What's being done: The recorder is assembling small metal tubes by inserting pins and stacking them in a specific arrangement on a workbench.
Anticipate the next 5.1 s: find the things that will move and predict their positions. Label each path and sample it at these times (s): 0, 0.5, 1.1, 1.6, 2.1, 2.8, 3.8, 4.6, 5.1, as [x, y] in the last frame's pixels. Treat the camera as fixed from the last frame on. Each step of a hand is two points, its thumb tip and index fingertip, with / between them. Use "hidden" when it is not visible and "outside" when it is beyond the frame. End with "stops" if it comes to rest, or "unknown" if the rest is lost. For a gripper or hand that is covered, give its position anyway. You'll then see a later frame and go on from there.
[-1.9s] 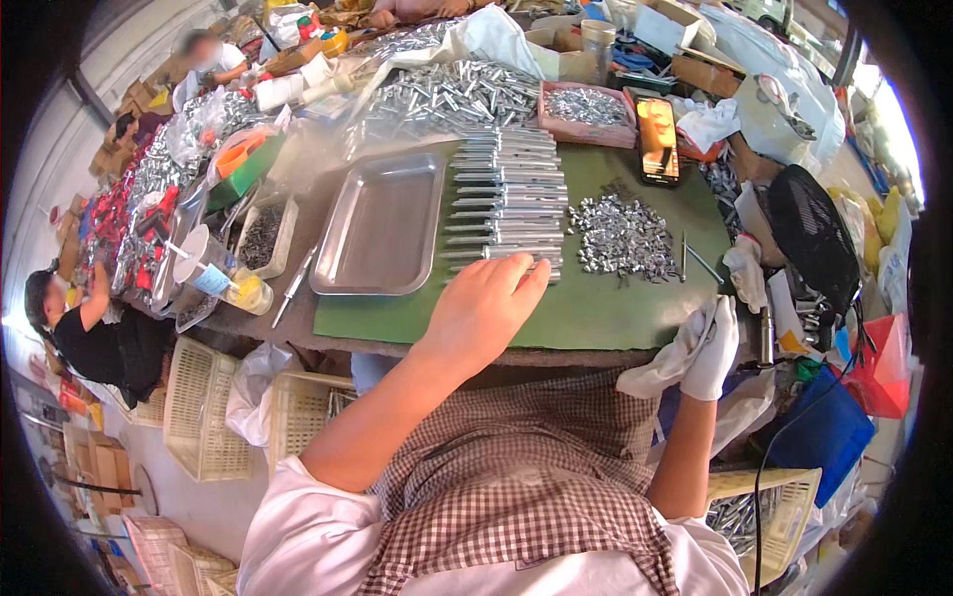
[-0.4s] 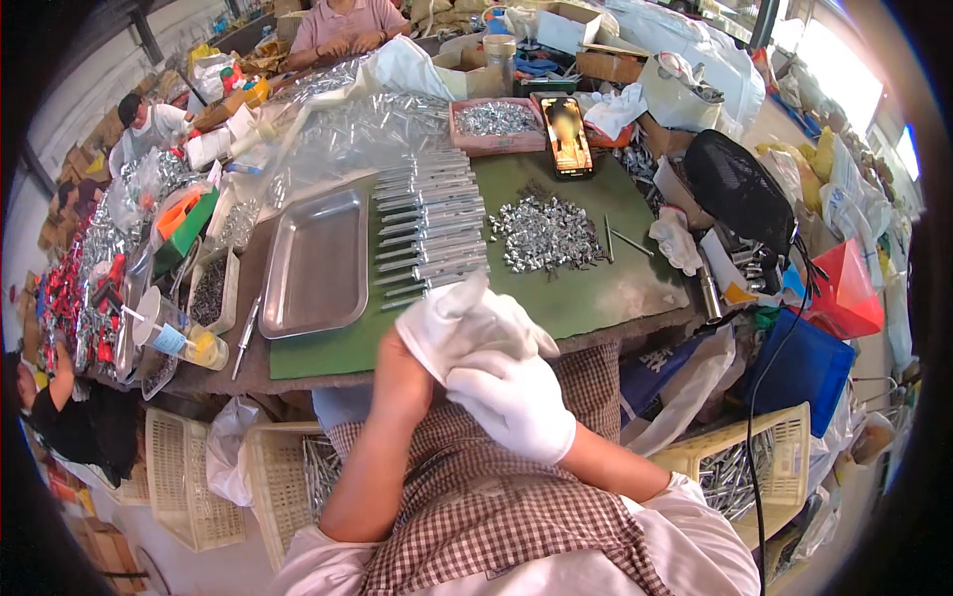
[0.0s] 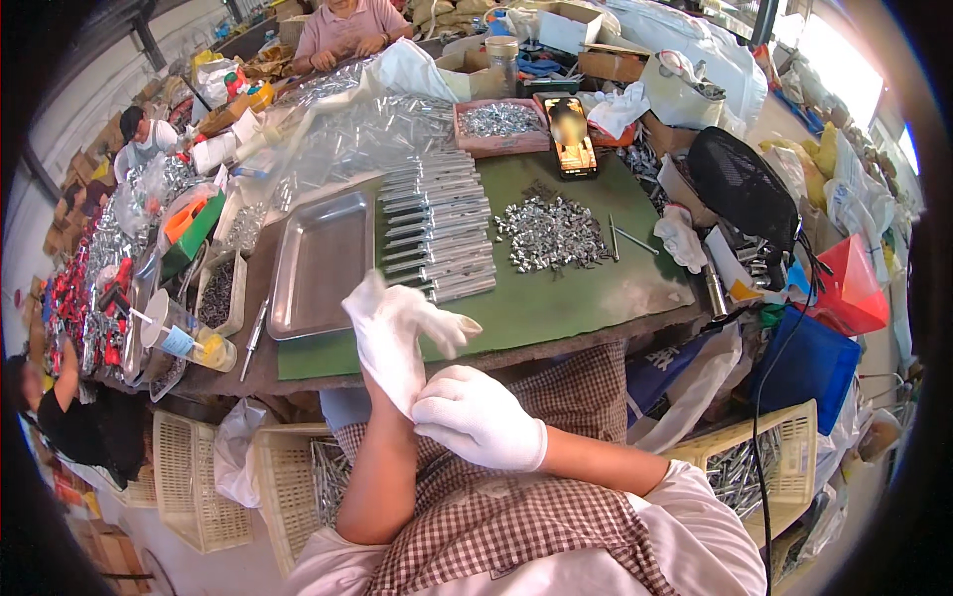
left hand: [388, 279]/[445, 318] [374, 301]/[395, 294] [378, 306]/[385, 283] [477, 339]/[471, 281] [502, 341]/[497, 278] [495, 321]/[484, 278] [552, 359]/[517, 357] [558, 450]/[555, 427] [496, 314]/[496, 314]
right hand: [421, 432]/[416, 416] [420, 433]/[417, 421] [412, 461]/[418, 447] [435, 397]/[433, 382] [425, 429]/[391, 414] [451, 408]/[444, 389] [586, 286]/[584, 302] [585, 286]/[585, 301] [580, 291]/[583, 304]

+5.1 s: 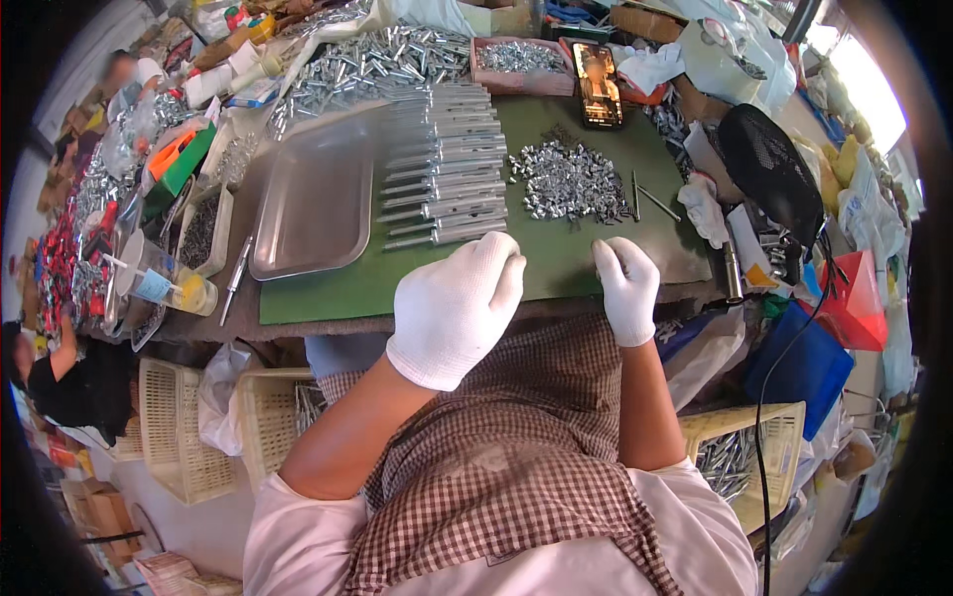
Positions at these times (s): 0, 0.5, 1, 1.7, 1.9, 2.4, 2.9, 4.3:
left hand: [507, 260]/[508, 260] [506, 266]/[502, 263] [503, 286]/[498, 285] [501, 289]/[500, 288] [501, 290]/[499, 289] [504, 289]/[502, 288] [505, 295]/[505, 295] [481, 268]/[480, 241]
right hand: [597, 246]/[597, 260] [593, 244]/[593, 259] [573, 245]/[584, 260] [562, 246]/[579, 266] [560, 247]/[577, 265] [551, 257]/[570, 264] [532, 468]/[587, 406] [582, 93]/[584, 88]

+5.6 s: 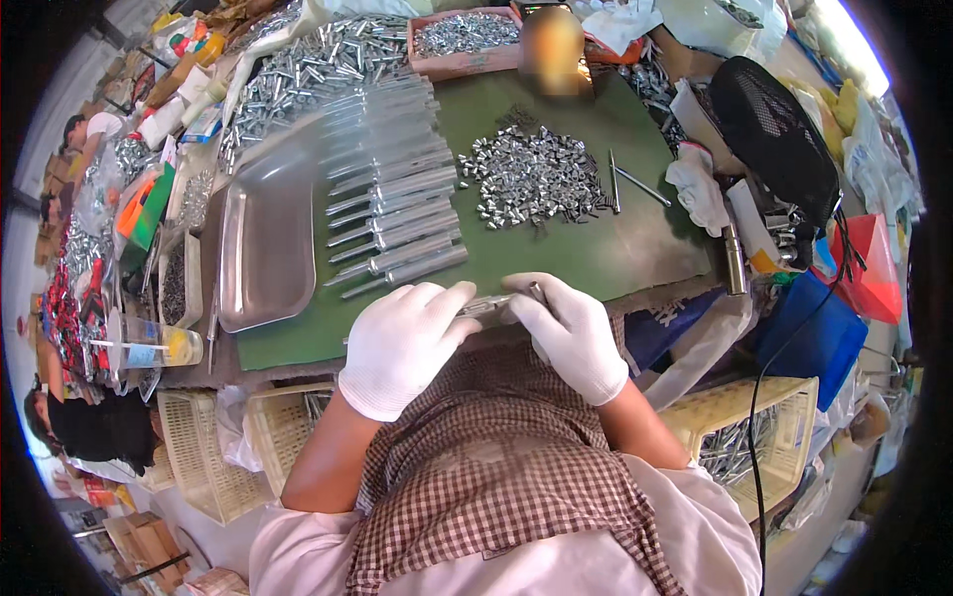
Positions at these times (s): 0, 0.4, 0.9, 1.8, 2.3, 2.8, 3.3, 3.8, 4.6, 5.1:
silver metal tube with rod: [465, 310] [474, 315] [451, 327] stops
small slim metal tool: [539, 297] [549, 298] [561, 236] [542, 302] [472, 159] [479, 171] [477, 198] hidden hidden [464, 167]
left hand: [468, 325]/[470, 289] [470, 325]/[487, 300] [483, 320]/[492, 301] [491, 319]/[496, 293] stops
right hand: [519, 300]/[512, 285] [528, 298]/[530, 292] [554, 241]/[555, 227] [527, 294]/[527, 281] [472, 157]/[470, 153] [475, 180]/[476, 170] [474, 206]/[479, 189] [482, 219]/[483, 208] [503, 208]/[504, 197] [458, 184]/[463, 171]

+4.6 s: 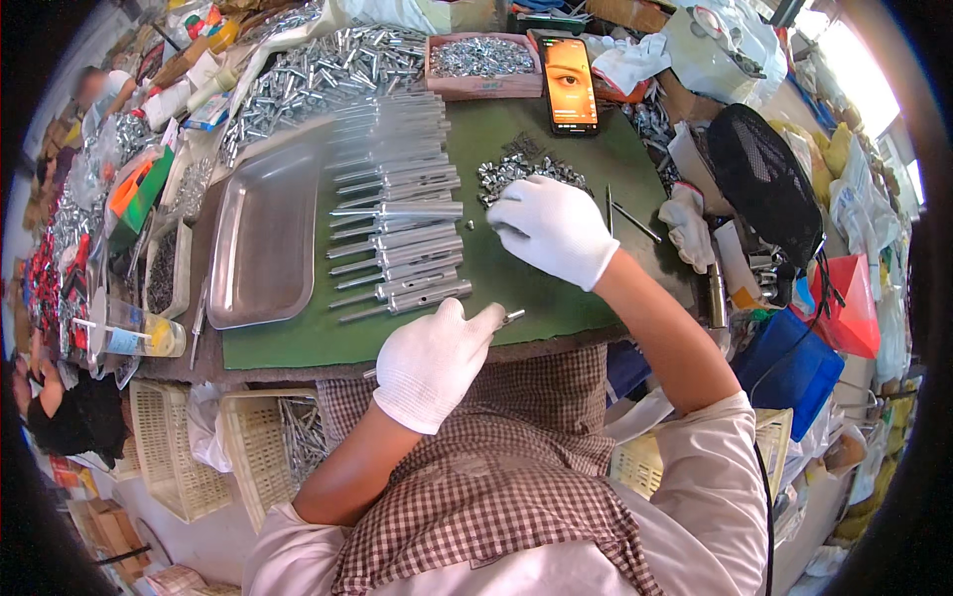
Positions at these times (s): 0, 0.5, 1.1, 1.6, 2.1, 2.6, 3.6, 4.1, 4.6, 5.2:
silver metal tube with rod: [447, 343] [448, 342] [448, 342] [462, 344] [460, 346] [457, 346] [463, 344] [284, 388] hidden hidden
small slim metal tool: hidden [468, 189] [522, 239] [581, 309] [535, 329] [529, 329] [569, 307] [596, 281] [568, 278] [536, 274]
left hand: [482, 336]/[491, 316] [484, 334]/[493, 314] [484, 336]/[492, 316] [495, 336]/[502, 320] [497, 342]/[506, 318] [495, 348]/[504, 321] [499, 337]/[495, 328] [304, 390]/[292, 374] [326, 366]/[323, 341] [437, 325]/[434, 303]
right hand: [502, 233]/[504, 222] [460, 205]/[466, 193] [516, 247]/[519, 232] [586, 310]/[577, 300] [535, 332]/[525, 306] [526, 334]/[521, 310] [586, 265]/[558, 324] [620, 244]/[589, 293] [542, 262]/[529, 270] [512, 281]/[495, 274]

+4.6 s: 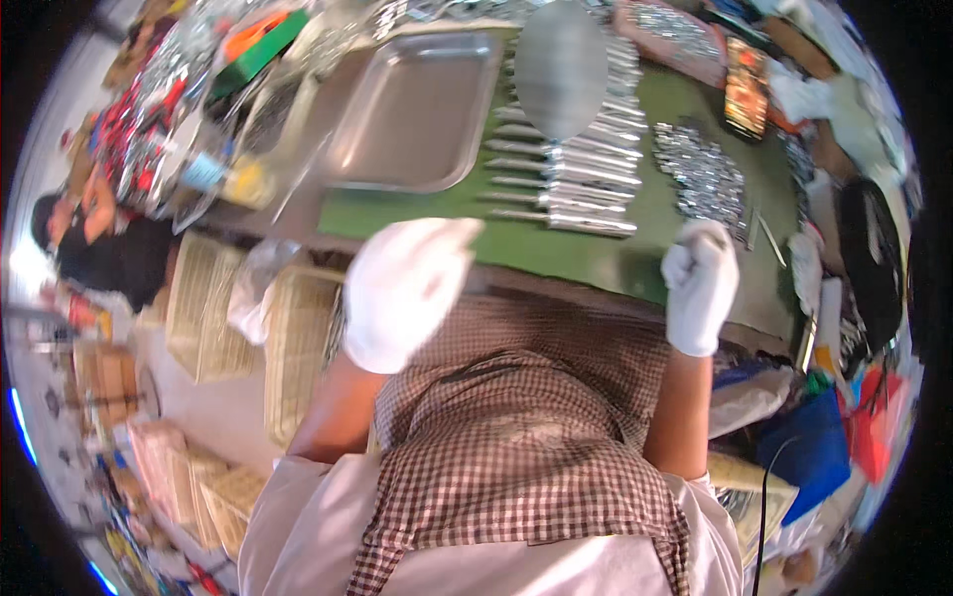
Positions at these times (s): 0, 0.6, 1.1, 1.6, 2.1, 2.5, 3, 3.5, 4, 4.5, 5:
silver metal tube with rod: [572, 222] [568, 242] [609, 265] [609, 277] [599, 282] stops
small slim metal tool: [717, 263] [689, 246] [663, 266] [677, 281] [718, 267] [679, 292] [731, 264] [724, 280] [676, 297] [697, 283] [726, 275]
left hand: [452, 256]/[462, 228] [577, 257]/[585, 234] [603, 281]/[617, 247] [600, 283]/[636, 259] [627, 290]/[644, 277] [634, 289]/[649, 276] [629, 290]/[644, 277] [632, 289]/[645, 277] [629, 292]/[646, 275] [637, 295]/[654, 274] [637, 296]/[647, 280]
right hand: [696, 238]/[685, 240] [667, 244]/[655, 230] [651, 266]/[633, 253] [656, 277]/[651, 284] [710, 269]/[724, 260] [668, 293]/[676, 282] [724, 258]/[732, 260] [712, 276]/[721, 270] [666, 294]/[674, 288] [683, 279]/[691, 273] [747, 254]/[708, 286]

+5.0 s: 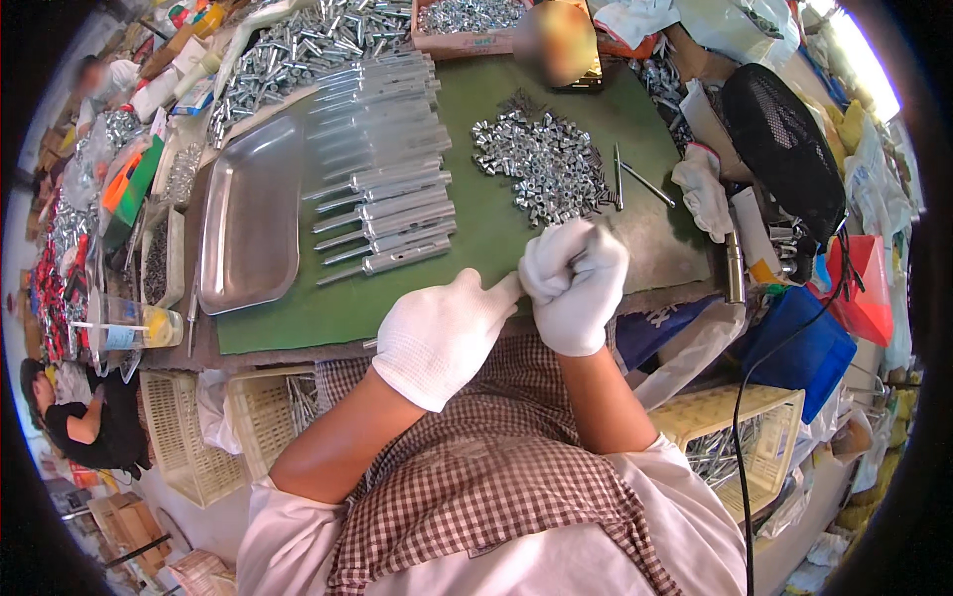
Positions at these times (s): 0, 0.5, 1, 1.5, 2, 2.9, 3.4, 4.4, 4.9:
silver metal tube with rod: [381, 176] [381, 176] [381, 176] [377, 152] [414, 221] [475, 294] [460, 310] stops
small slim metal tool: [582, 256] [597, 246] [572, 247] [538, 235] [538, 239] [557, 268] [618, 217] [599, 214] [581, 263]
left hand: [503, 311]/[508, 290] [502, 303]/[495, 281] [278, 410]/[265, 392] [408, 184]/[405, 159] [445, 233]/[451, 183] [477, 305]/[500, 274] [492, 305]/[502, 287] stops
right hand: [599, 222]/[565, 277] [625, 216]/[582, 268] [586, 219]/[550, 262] [509, 244]/[491, 234] [520, 239]/[498, 218] [536, 280]/[535, 284] [612, 224]/[624, 215] [585, 217]/[596, 204] [563, 269]/[571, 253]

